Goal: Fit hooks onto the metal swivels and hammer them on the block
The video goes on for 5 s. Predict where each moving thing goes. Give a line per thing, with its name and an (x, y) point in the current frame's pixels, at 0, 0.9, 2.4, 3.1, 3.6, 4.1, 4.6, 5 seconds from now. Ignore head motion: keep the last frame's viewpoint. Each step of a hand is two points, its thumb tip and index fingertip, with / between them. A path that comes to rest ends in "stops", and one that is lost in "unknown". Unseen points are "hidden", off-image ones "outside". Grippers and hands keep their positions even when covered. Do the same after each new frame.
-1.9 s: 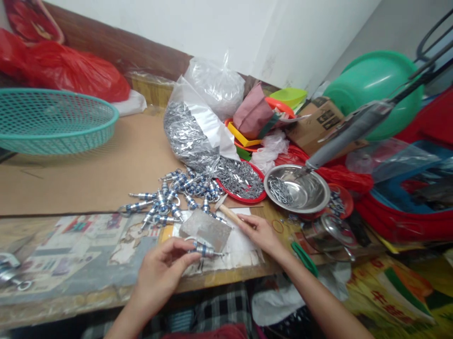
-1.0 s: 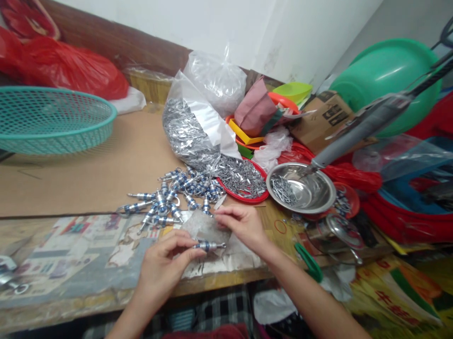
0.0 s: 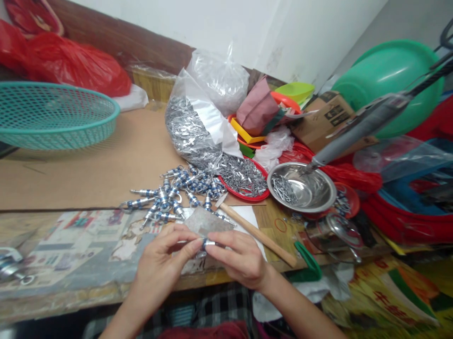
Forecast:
wooden-handled hammer: (253, 231) (253, 231) (254, 227) (252, 251) (245, 224) (260, 235) stops
blue-banded metal swivel hook: (206, 244) (202, 246) (200, 243) (198, 244) (129, 235) (52, 225) stops
blue-banded metal swivel hook: (138, 203) (138, 203) (138, 203) (138, 203) (138, 203) (150, 214) (208, 237) (200, 236)
left hand: (200, 242)/(203, 245) (207, 244)/(193, 219) (204, 245)/(190, 218) (198, 246)/(183, 218) (108, 213)/(102, 206) (138, 208)/(138, 212) (202, 238)/(199, 224) (202, 238)/(195, 218)
right hand: (220, 256)/(205, 253) (250, 188)/(243, 187) (247, 235)/(243, 219) (253, 252)/(244, 233) (243, 219)/(239, 214) (242, 185)/(238, 184) (227, 205)/(224, 206) (209, 232)/(199, 229)

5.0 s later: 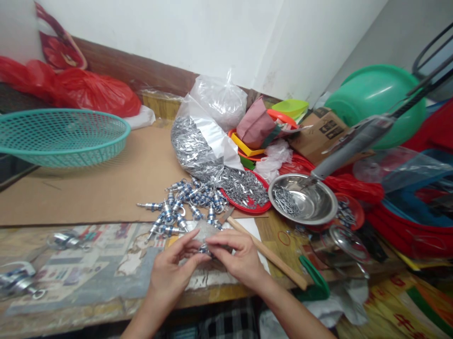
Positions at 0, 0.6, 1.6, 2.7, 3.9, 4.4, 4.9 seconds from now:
wooden-handled hammer: (265, 250) (265, 250) (265, 250) (265, 250) (265, 250) (256, 244) (258, 272)
blue-banded metal swivel hook: (203, 250) (205, 250) (207, 254) (207, 260) stops
left hand: (205, 252)/(199, 231) (206, 253)/(207, 249) (209, 259)/(198, 233) (208, 259)/(190, 231) stops
right hand: (212, 245)/(203, 243) (208, 251)/(212, 230) (208, 265)/(207, 255) (232, 213)/(231, 205) (208, 251)/(199, 255) (248, 242)/(246, 236) (254, 273)/(232, 254)

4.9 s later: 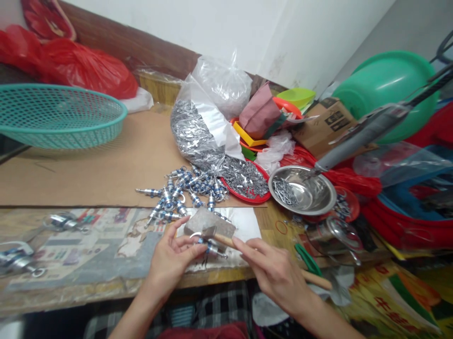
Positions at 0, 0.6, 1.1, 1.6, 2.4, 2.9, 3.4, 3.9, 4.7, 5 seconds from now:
wooden-handled hammer: (258, 256) (259, 250) (255, 235) stops
blue-banded metal swivel hook: (207, 245) (208, 245) (210, 241) (210, 241) (212, 249) (213, 251) (209, 244) stops
left hand: (207, 242)/(190, 217) (208, 242)/(189, 217) (203, 240)/(203, 241) (206, 243)/(208, 239) (207, 252)/(207, 250) (207, 253)/(210, 259) (211, 245)/(201, 221) (209, 246)/(194, 218) stops
right hand: (253, 257)/(233, 239) (251, 248)/(241, 228) (247, 181)/(244, 173) (246, 185)/(244, 185) (223, 263)/(216, 255) (227, 262)/(211, 261) (247, 191)/(240, 191) (246, 186)/(242, 185) (224, 221)/(219, 221) (233, 225)/(231, 214)

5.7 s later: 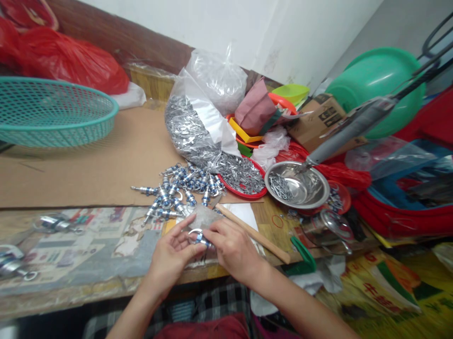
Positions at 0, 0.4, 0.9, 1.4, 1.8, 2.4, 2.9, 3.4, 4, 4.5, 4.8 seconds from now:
wooden-handled hammer: (251, 232) (250, 231) (259, 239) (256, 254) (245, 210) (248, 204) stops
blue-banded metal swivel hook: (203, 240) (205, 241) (206, 241) (205, 243) (209, 243) (212, 244) (211, 245) (211, 245) (209, 243) stops
left hand: (208, 243)/(195, 216) (207, 243)/(194, 216) (207, 243)/(192, 215) (207, 242)/(196, 216) (206, 243)/(207, 242) (207, 240)/(206, 226) (208, 245)/(204, 221) (207, 247)/(210, 238) (212, 250)/(205, 227) (214, 242)/(198, 220) (211, 243)/(193, 219)
right hand: (211, 238)/(201, 240) (239, 224)/(225, 214) (255, 244)/(245, 223) (253, 254)/(240, 235) (241, 195)/(235, 193) (246, 182)/(244, 184) (215, 239)/(212, 223) (219, 260)/(215, 248) (217, 252)/(212, 247) (236, 179)/(238, 175) (242, 177)/(240, 178)

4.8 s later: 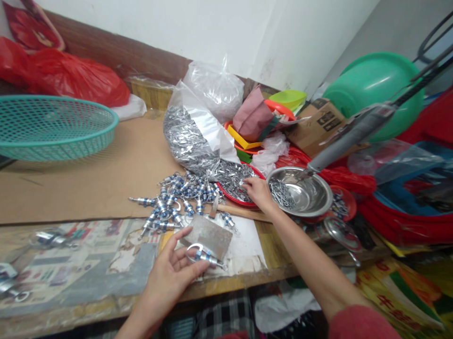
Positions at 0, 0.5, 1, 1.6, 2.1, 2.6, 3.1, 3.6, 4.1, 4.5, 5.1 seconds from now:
wooden-handled hammer: (246, 213) (246, 213) (246, 213) (246, 213) (246, 219) (256, 233) (261, 275) (255, 241) (253, 232) stops
blue-banded metal swivel hook: (204, 256) (204, 255) (205, 254) (202, 253) (205, 255) (206, 254) (206, 254) (77, 247) (25, 258) stops
blue-banded metal swivel hook: (145, 202) (145, 202) (145, 202) (145, 202) (145, 202) (145, 202) (145, 202) (145, 202) (148, 194) (161, 196) (196, 247)
left hand: (209, 258)/(191, 230) (208, 260)/(192, 229) (210, 259)/(193, 228) (209, 260)/(193, 228) (209, 259)/(193, 228) (209, 259)/(192, 227) (208, 260)/(192, 228) (93, 244)/(82, 233) (153, 197)/(162, 190) (162, 198)/(158, 182) (198, 252)/(193, 232)
right hand: (241, 185)/(240, 185) (206, 250)/(204, 253) (203, 246)/(200, 251) (201, 243)/(198, 249) (239, 216)/(238, 201) (246, 231)/(241, 220) (253, 268)/(235, 248) (248, 236)/(245, 222) (241, 196)/(236, 196) (234, 182)/(236, 178) (201, 242)/(191, 244)

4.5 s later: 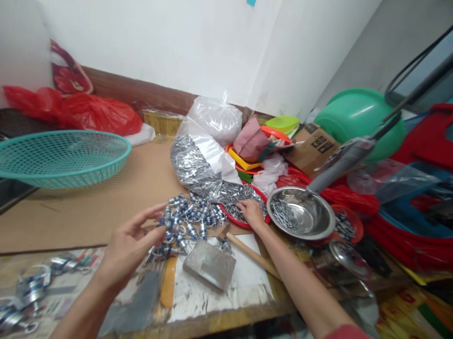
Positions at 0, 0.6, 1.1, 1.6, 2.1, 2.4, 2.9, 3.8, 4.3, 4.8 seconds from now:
blue-banded metal swivel hook: (168, 222) (200, 275) (202, 274) (207, 278) (205, 289) (205, 291) (204, 298) (209, 302) (215, 301) (213, 303)
left hand: (169, 226)/(165, 208) (201, 281)/(197, 259) (200, 278)/(205, 272) (199, 279)/(203, 279) (199, 277)/(201, 289) (200, 281)/(202, 293) (199, 284)/(204, 298) outside/(214, 290) (215, 314)/(209, 292) (204, 304)/(206, 308)
right hand: (237, 203)/(238, 199) (205, 270)/(195, 273) (210, 273)/(201, 280) (220, 285)/(212, 280) (223, 290)/(211, 290) (219, 298)/(209, 294) (223, 297)/(207, 301) (217, 299)/(216, 302) (223, 297)/(222, 301) (224, 312)/(218, 308)

